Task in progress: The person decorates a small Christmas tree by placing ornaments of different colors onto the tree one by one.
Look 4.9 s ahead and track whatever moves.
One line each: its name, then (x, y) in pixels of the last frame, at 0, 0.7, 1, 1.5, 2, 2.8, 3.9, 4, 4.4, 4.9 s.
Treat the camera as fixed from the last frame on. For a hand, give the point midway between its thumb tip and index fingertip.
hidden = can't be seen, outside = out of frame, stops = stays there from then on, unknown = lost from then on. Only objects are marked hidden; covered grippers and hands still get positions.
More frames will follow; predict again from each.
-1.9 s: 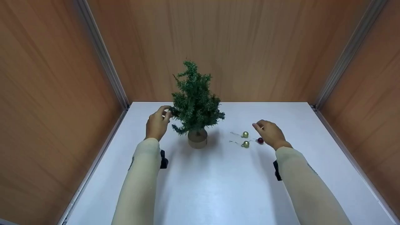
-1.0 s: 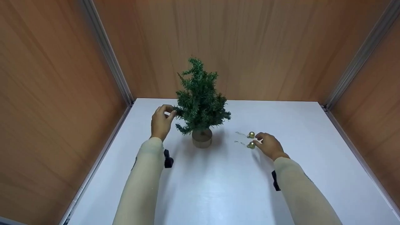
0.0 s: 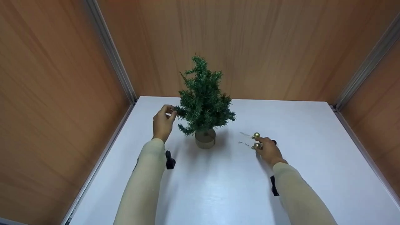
gold ball ornament: (257, 146) (257, 146) (257, 145) (257, 145) (256, 144) (255, 139) (257, 134) stops
right hand: (252, 143) (253, 145) (252, 145) (254, 146) (253, 143) (251, 138) (252, 133) stops

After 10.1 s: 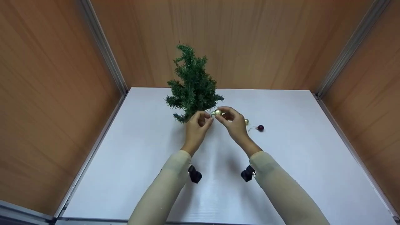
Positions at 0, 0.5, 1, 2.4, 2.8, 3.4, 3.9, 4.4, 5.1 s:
gold ball ornament: (218, 112) (217, 113) (217, 114) (213, 125) (210, 128) (203, 128) (204, 128) (205, 129) (203, 126)
left hand: (208, 118) (208, 118) (206, 117) (204, 115) (203, 115) (201, 115) (202, 116) (200, 118) (197, 116)
right hand: (214, 112) (213, 113) (214, 114) (211, 126) (211, 121) (203, 119) stops

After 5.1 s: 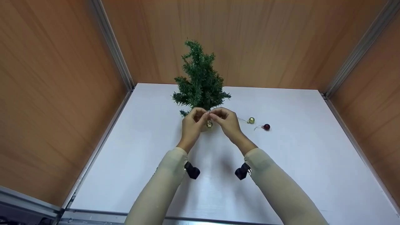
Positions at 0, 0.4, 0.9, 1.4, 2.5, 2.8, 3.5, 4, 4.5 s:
gold ball ornament: (209, 124) (206, 122) (203, 120) (200, 120) (197, 115) (196, 115) (194, 113) stops
left hand: (205, 113) (201, 112) (197, 109) (195, 108) (190, 105) (189, 104) (186, 101) stops
right hand: (207, 114) (204, 113) (201, 110) (198, 108) (196, 105) (195, 105) (194, 103) (193, 101) (193, 99)

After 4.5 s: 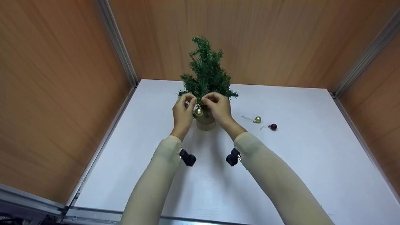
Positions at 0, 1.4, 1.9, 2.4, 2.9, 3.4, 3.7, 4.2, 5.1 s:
left hand: (192, 98) (193, 100) (193, 103) (193, 105) (191, 108) (186, 109) (186, 110) stops
right hand: (200, 98) (200, 102) (200, 103) (201, 103) (211, 105) (223, 104) (233, 104) (254, 103) (274, 112)

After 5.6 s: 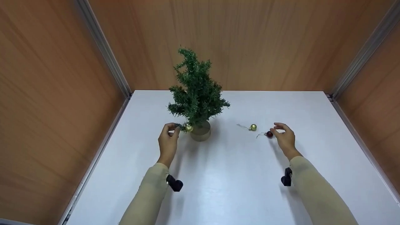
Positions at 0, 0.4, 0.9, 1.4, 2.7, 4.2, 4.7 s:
left hand: (175, 126) (176, 126) (175, 127) (175, 126) (177, 122) (173, 120) (172, 119)

